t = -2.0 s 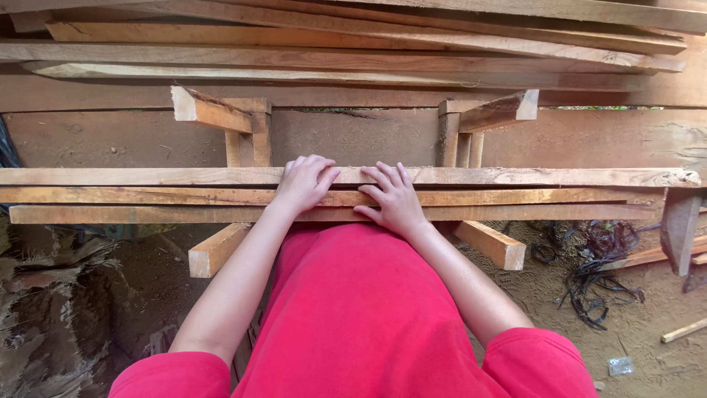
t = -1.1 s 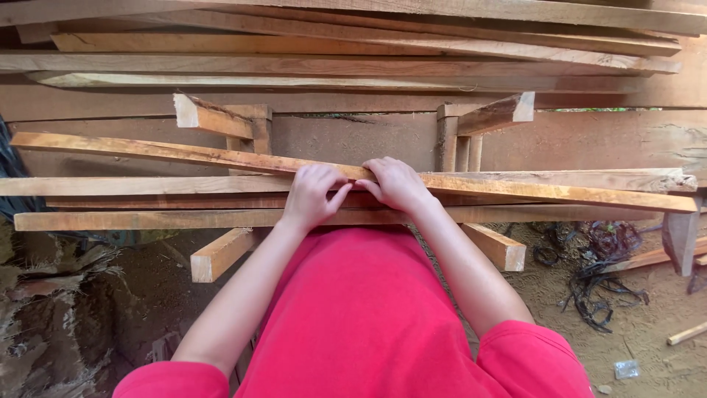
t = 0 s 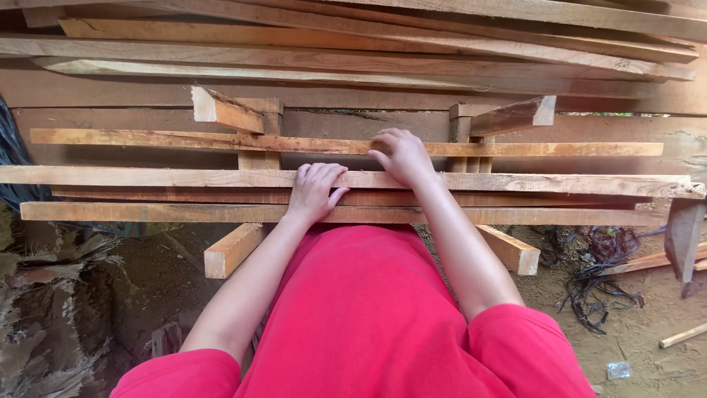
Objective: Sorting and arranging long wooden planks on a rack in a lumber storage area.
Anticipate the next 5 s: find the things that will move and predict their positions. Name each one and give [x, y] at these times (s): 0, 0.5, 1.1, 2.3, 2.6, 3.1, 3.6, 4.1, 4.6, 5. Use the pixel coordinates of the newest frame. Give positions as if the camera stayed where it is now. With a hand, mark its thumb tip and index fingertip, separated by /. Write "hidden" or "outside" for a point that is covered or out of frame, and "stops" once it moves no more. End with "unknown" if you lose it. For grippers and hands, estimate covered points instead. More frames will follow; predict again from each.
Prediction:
pale plank with a rough end: [353, 179] [349, 201] [348, 200] [357, 199] stops
left hand: [347, 189]/[346, 169] [337, 210]/[334, 191] [344, 210]/[342, 197] [349, 210]/[347, 195] [348, 209]/[349, 193] [350, 202]/[352, 188] [341, 229]/[347, 187] [344, 229]/[345, 189] [351, 209]/[346, 191] [353, 231]/[347, 188]
right hand: [373, 155]/[374, 142] [389, 207]/[392, 192] [392, 212]/[395, 197] [381, 207]/[382, 195] [376, 211]/[381, 200] [376, 202]/[373, 188] [377, 231]/[375, 188] [375, 230]/[373, 190] [366, 209]/[372, 190] [367, 207]/[372, 192]

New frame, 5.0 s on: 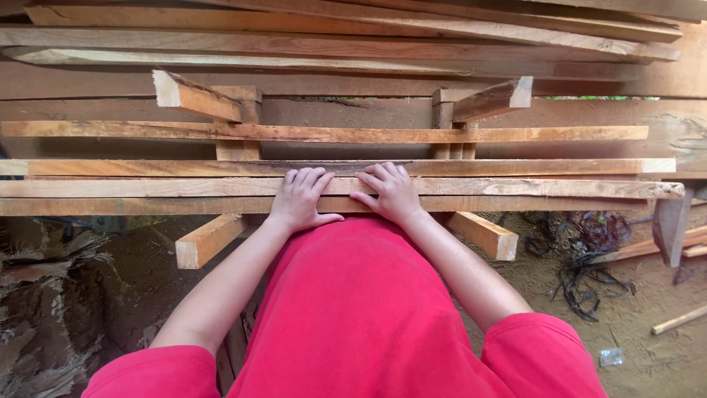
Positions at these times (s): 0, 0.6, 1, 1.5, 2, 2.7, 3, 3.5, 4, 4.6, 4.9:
orange-brown wooden plank: [329, 135] [331, 144] [341, 149] [336, 160] [333, 168] [341, 166] stops
left hand: [341, 218]/[333, 173] [342, 215]/[331, 176] [344, 215]/[333, 176] [326, 172]/[312, 148] [324, 178]/[311, 159] [321, 178]/[309, 163] [323, 176]/[317, 158] [325, 180]/[319, 157] [332, 217]/[321, 158] [329, 213]/[334, 170] [335, 213]/[332, 170]
right hand: [353, 191]/[358, 176] [351, 152]/[360, 139] [350, 160]/[362, 142] [359, 169]/[370, 155] [358, 177]/[366, 161] [367, 178]/[372, 159] [356, 171]/[357, 155] [351, 173]/[357, 156] [356, 171]/[360, 155] [342, 213]/[354, 155] [357, 213]/[352, 155]

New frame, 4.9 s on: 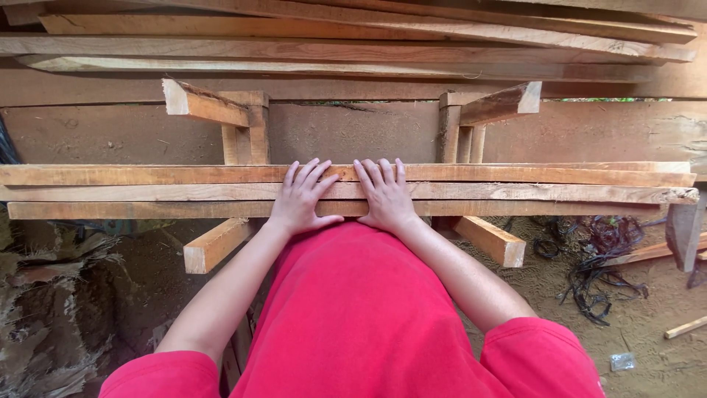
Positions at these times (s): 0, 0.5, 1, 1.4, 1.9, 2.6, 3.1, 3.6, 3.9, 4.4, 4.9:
orange-brown wooden plank: [347, 172] [343, 170] [346, 172] [342, 162] [348, 113] [353, 118] [346, 115] stops
pale plank with a rough end: [348, 190] [344, 188] [346, 191] [342, 181] [348, 134] [353, 137] [346, 134] stops
brown rough-sawn plank: [335, 208] [331, 205] [333, 209] [330, 199] [331, 155] [336, 160] [329, 155] stops
left hand: [341, 219]/[338, 176] [307, 196]/[318, 222] [283, 191]/[288, 205] [281, 173]/[287, 185] [288, 128]/[287, 150] [257, 132]/[273, 139] [295, 141]/[298, 163] [265, 125]/[283, 140] [265, 123]/[285, 138] [270, 127]/[287, 145] [304, 184]/[297, 156]
right hand: [363, 219]/[358, 161] [368, 214]/[357, 164] [372, 218]/[355, 171] [381, 199]/[353, 163] [376, 166]/[357, 114] [376, 167]/[359, 120] [378, 171]/[384, 122] [380, 175]/[375, 102] [379, 172]/[376, 103] [380, 170]/[379, 100] [390, 170]/[392, 147]

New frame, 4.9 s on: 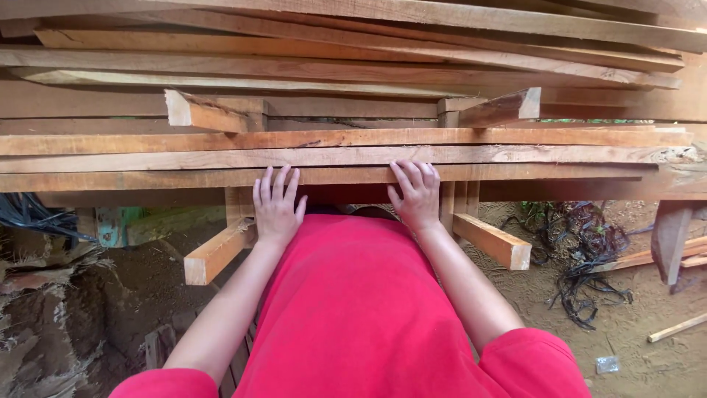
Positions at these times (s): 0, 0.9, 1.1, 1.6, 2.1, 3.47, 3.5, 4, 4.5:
left hand: [305, 196]/[300, 170] [307, 182]/[298, 165] [289, 190]/[290, 193] [278, 143]/[284, 154] [247, 156]/[273, 159] [279, 149]/[293, 160] [279, 147]/[294, 158] [339, 180]/[320, 145] [326, 183]/[318, 141]
right hand: [388, 184]/[390, 163] [388, 180]/[390, 163] [373, 180]/[388, 154] [366, 183]/[370, 118] [367, 184]/[372, 119] [380, 194]/[382, 170] [380, 193]/[382, 169] [375, 166]/[389, 142] [370, 151]/[390, 123]

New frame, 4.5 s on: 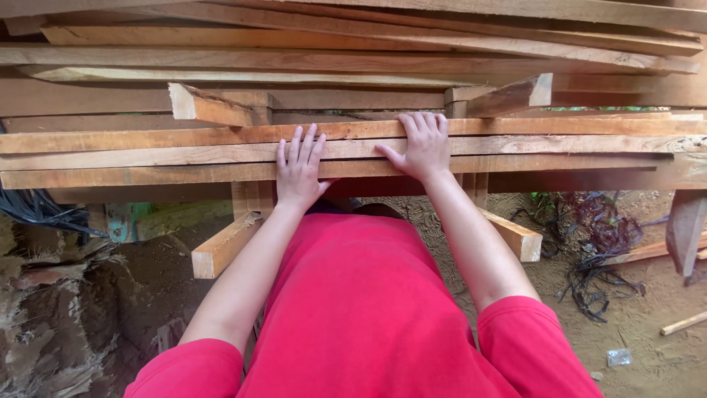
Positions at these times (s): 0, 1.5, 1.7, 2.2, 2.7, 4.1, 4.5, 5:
brown rough-sawn plank: [336, 169] [346, 162] [346, 162] [346, 162] [346, 162] [344, 165] [343, 163] [352, 161]
left hand: [332, 179]/[323, 135] [336, 152]/[316, 119] [331, 133]/[314, 115] [326, 138]/[317, 122] [334, 143]/[330, 120] [355, 176]/[334, 134] [344, 178]/[344, 144] [353, 173]/[335, 133]
right hand: [376, 146]/[397, 116] [378, 130]/[397, 121] [380, 124]/[400, 116] [385, 135]/[395, 116] [375, 136]/[380, 114] [380, 140]/[382, 119] [373, 133]/[384, 120] [368, 129]/[367, 115]

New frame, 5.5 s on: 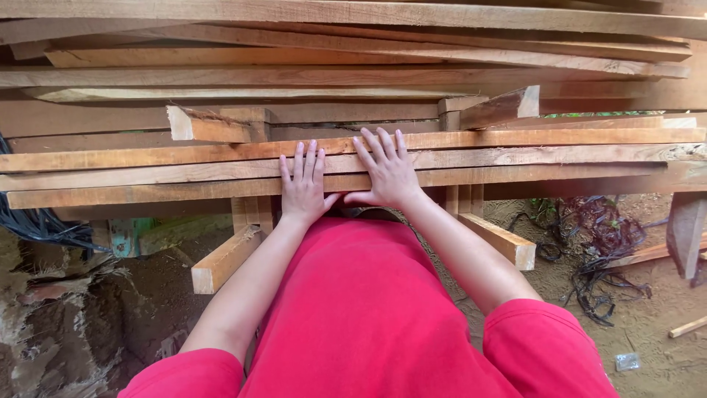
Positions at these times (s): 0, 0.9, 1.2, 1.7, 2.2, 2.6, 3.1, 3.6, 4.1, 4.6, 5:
left hand: [340, 194]/[323, 150] [342, 198]/[328, 143] [349, 193]/[327, 145] [342, 197]/[331, 145] [256, 168]/[282, 180] [269, 158]/[285, 173] [252, 159]/[275, 169] [350, 195]/[326, 149] [365, 179]/[348, 131] [363, 135]/[341, 142] [354, 199]/[349, 127]
right hand: [345, 200]/[355, 139] [353, 159]/[359, 139] [345, 195]/[351, 139] [353, 201]/[352, 145] [424, 154]/[408, 169] [435, 153]/[407, 172] [433, 152]/[412, 162] [429, 152]/[411, 159] [417, 149]/[391, 164] [412, 142]/[392, 154] [411, 139]/[394, 152]

